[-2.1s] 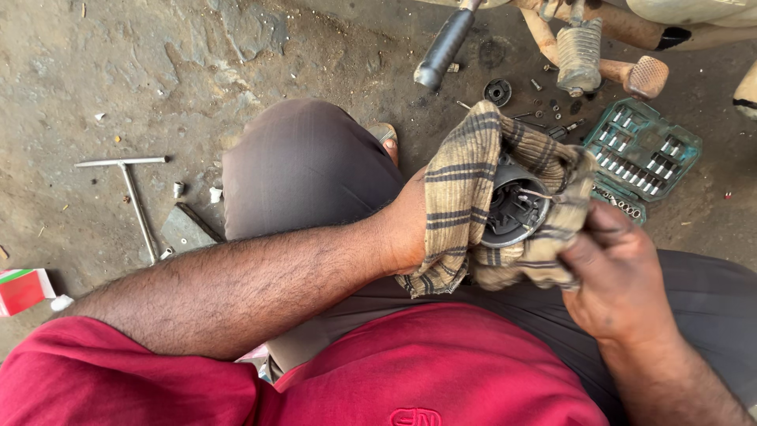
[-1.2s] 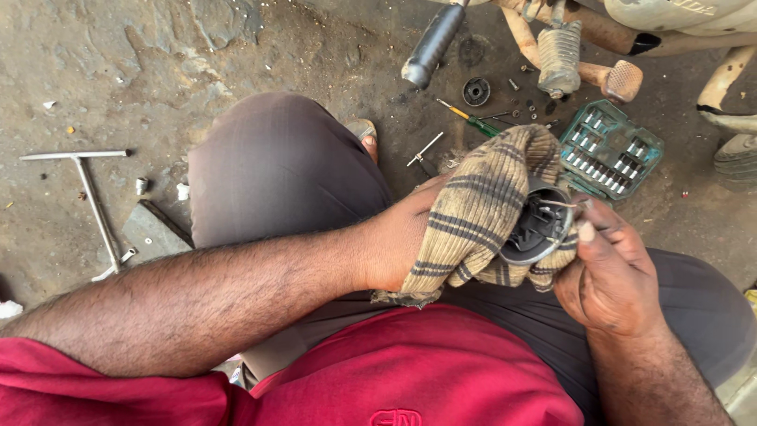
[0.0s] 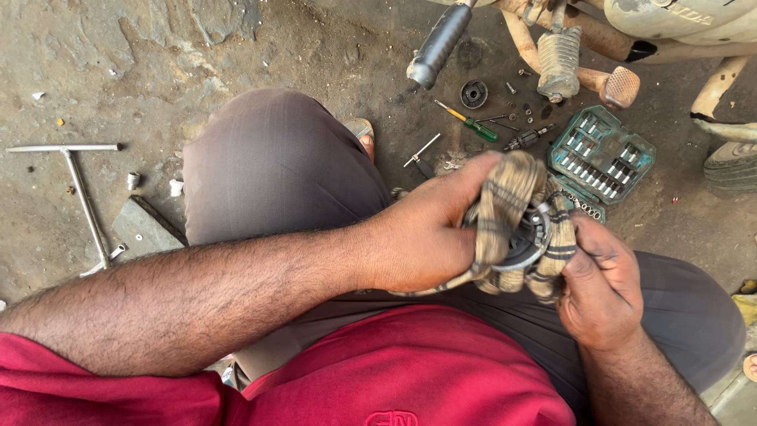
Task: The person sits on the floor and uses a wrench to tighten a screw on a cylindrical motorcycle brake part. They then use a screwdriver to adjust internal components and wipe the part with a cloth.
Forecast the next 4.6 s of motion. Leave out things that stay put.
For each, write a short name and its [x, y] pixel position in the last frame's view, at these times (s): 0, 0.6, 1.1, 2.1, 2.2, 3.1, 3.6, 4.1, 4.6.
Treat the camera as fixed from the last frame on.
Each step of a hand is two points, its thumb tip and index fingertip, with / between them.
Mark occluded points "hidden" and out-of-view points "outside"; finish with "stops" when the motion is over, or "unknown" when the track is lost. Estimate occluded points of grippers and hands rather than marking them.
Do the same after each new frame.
beige striped cloth: [511, 219] [510, 212] [505, 220] [481, 229] [483, 231] [496, 225] [521, 225] [516, 215] [503, 210]
cylindrical metal motorcycle part: [520, 237] [503, 241] [508, 240] [487, 237] [486, 236] [514, 239] [538, 243] [530, 244] hidden
left hand: [510, 243]/[529, 171] [501, 248]/[541, 192] [514, 247]/[539, 183] [499, 243]/[513, 187] [499, 242]/[513, 188] [499, 213]/[529, 186] [509, 233]/[533, 196] [496, 208]/[503, 175] [506, 222]/[505, 176]
right hand: [575, 251]/[542, 237] [548, 254]/[530, 253] [549, 250]/[529, 245] [518, 245]/[492, 235] [513, 243]/[492, 237] [546, 243]/[515, 227] [574, 247]/[546, 229] [559, 249]/[541, 235] [531, 239]/[519, 241]

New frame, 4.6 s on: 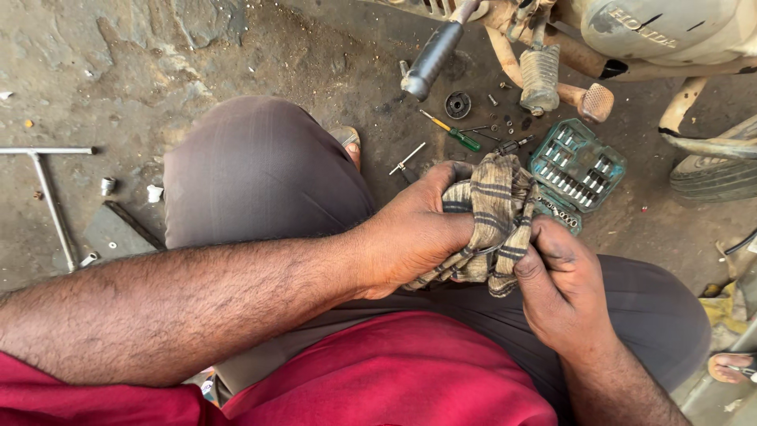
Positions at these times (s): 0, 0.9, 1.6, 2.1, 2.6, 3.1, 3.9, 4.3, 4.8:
beige striped cloth: [491, 219] [489, 222] [492, 225] [507, 216] [523, 223] [522, 216] [505, 215] stops
cylindrical metal motorcycle part: hidden hidden [514, 236] [526, 228] [536, 253] hidden hidden hidden hidden
left hand: [494, 230]/[492, 186] [495, 247]/[490, 181] [493, 223]/[523, 169] [489, 199]/[523, 172] [483, 245]/[507, 226] [469, 242]/[493, 228] [465, 219]/[503, 199] [475, 218]/[510, 181] [463, 219]/[494, 200]
right hand: [517, 246]/[506, 248] [502, 258]/[484, 239] [534, 253]/[512, 227] [545, 251]/[522, 221] [553, 265]/[536, 232] [543, 263]/[530, 241] [503, 257]/[497, 258] [505, 261]/[486, 257] [497, 257]/[489, 245]

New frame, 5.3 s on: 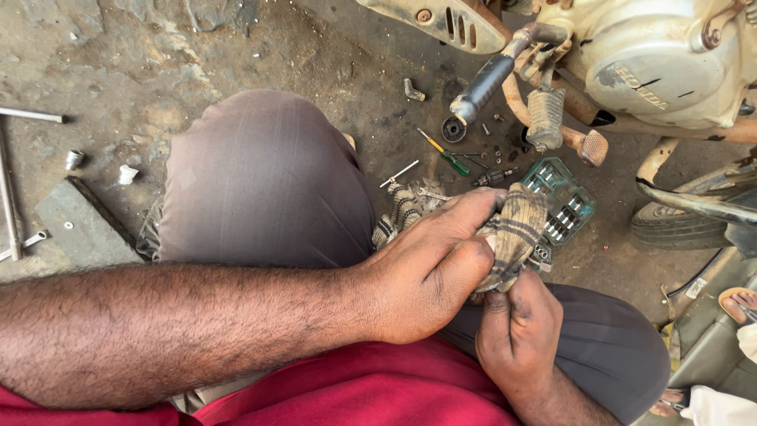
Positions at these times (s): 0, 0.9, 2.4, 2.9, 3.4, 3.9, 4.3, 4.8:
beige striped cloth: [515, 234] [510, 232] [469, 235] [477, 229] [485, 218] [491, 242] [451, 239] [450, 242]
cylindrical metal motorcycle part: hidden hidden [480, 250] [484, 241] [483, 225] [473, 217] [479, 226] [469, 214]
left hand: [485, 244]/[515, 221] [482, 241]/[511, 217] [459, 207]/[502, 202] [450, 194]/[495, 184] [472, 171]/[494, 171] [463, 171]/[479, 170] [467, 202]/[488, 187] [457, 197]/[485, 173]
right hand: [494, 279]/[485, 269] [494, 277]/[485, 260] [491, 275]/[484, 251] [496, 267]/[492, 229] [513, 261]/[519, 246] [538, 251]/[556, 250] [498, 262]/[509, 237] [510, 278]/[526, 272]

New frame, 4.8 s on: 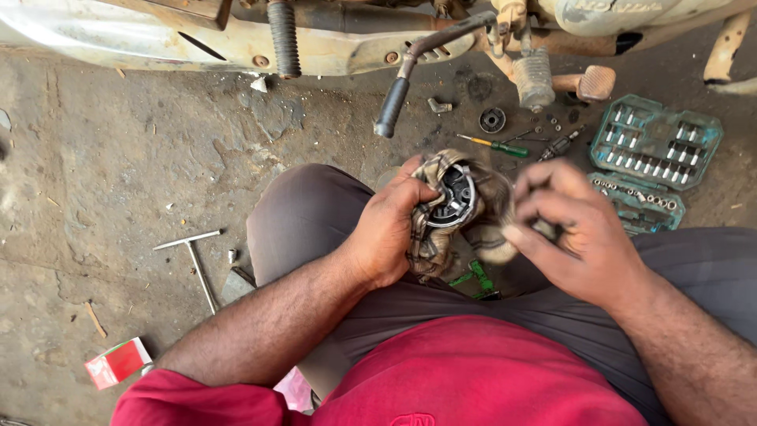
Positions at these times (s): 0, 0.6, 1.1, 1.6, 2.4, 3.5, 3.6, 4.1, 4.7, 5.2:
beige striped cloth: [444, 225] [460, 201] [467, 202] [465, 196] [463, 182] [441, 253] [440, 255] [437, 258] [432, 264] [430, 268]
cylindrical metal motorcycle part: [451, 196] [474, 219] [479, 225] [481, 245] [475, 220] [475, 229] [475, 232] [473, 225] [469, 231] [462, 230]
small silver bolt: hidden hidden hidden hidden [531, 226] [503, 258] [506, 258] [519, 245] [516, 253] [521, 260]
left hand: [432, 187]/[453, 158] [455, 207]/[477, 190] [464, 198]/[473, 184] [481, 205]/[474, 218] [469, 204]/[461, 189] [463, 180]/[491, 207] [464, 184]/[491, 206] [462, 179]/[487, 202] [467, 187]/[480, 204] [465, 190]/[465, 201]
right hand: [510, 238]/[523, 229] [498, 241]/[512, 211] [505, 238]/[507, 205] [506, 247]/[500, 226] [560, 219]/[546, 205] [492, 266]/[478, 239] [492, 267]/[479, 240] [496, 250]/[477, 238] [491, 264]/[480, 246] [483, 275]/[476, 240]

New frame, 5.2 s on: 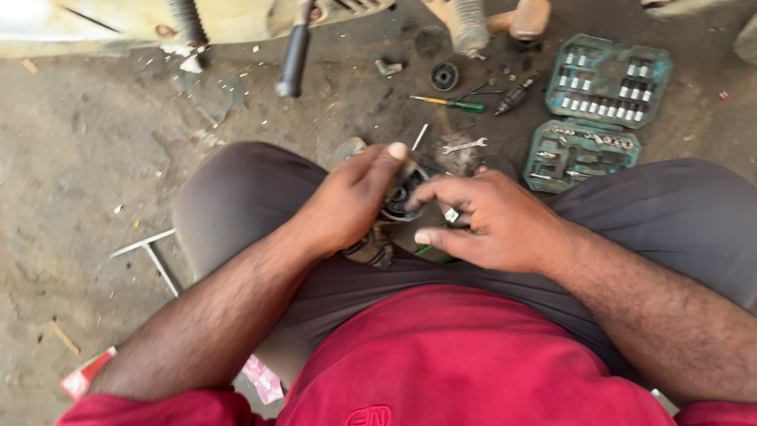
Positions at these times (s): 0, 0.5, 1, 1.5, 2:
beige striped cloth: [375, 237] [410, 146] [407, 146] [401, 154] [314, 120]
cylindrical metal motorcycle part: [405, 193] [432, 169] [431, 141] [440, 135] [466, 120]
small silver bolt: [452, 214] [498, 88] [500, 81] [502, 74] [502, 74]
left hand: [399, 149]/[406, 162] [432, 152]/[410, 148] [396, 124]/[416, 113] [392, 125]/[402, 116] [261, 72]/[276, 61]
right hand: [427, 237]/[417, 201] [478, 91]/[485, 78] [446, 155]/[431, 117] [446, 134]/[426, 129] [465, 123]/[472, 115]

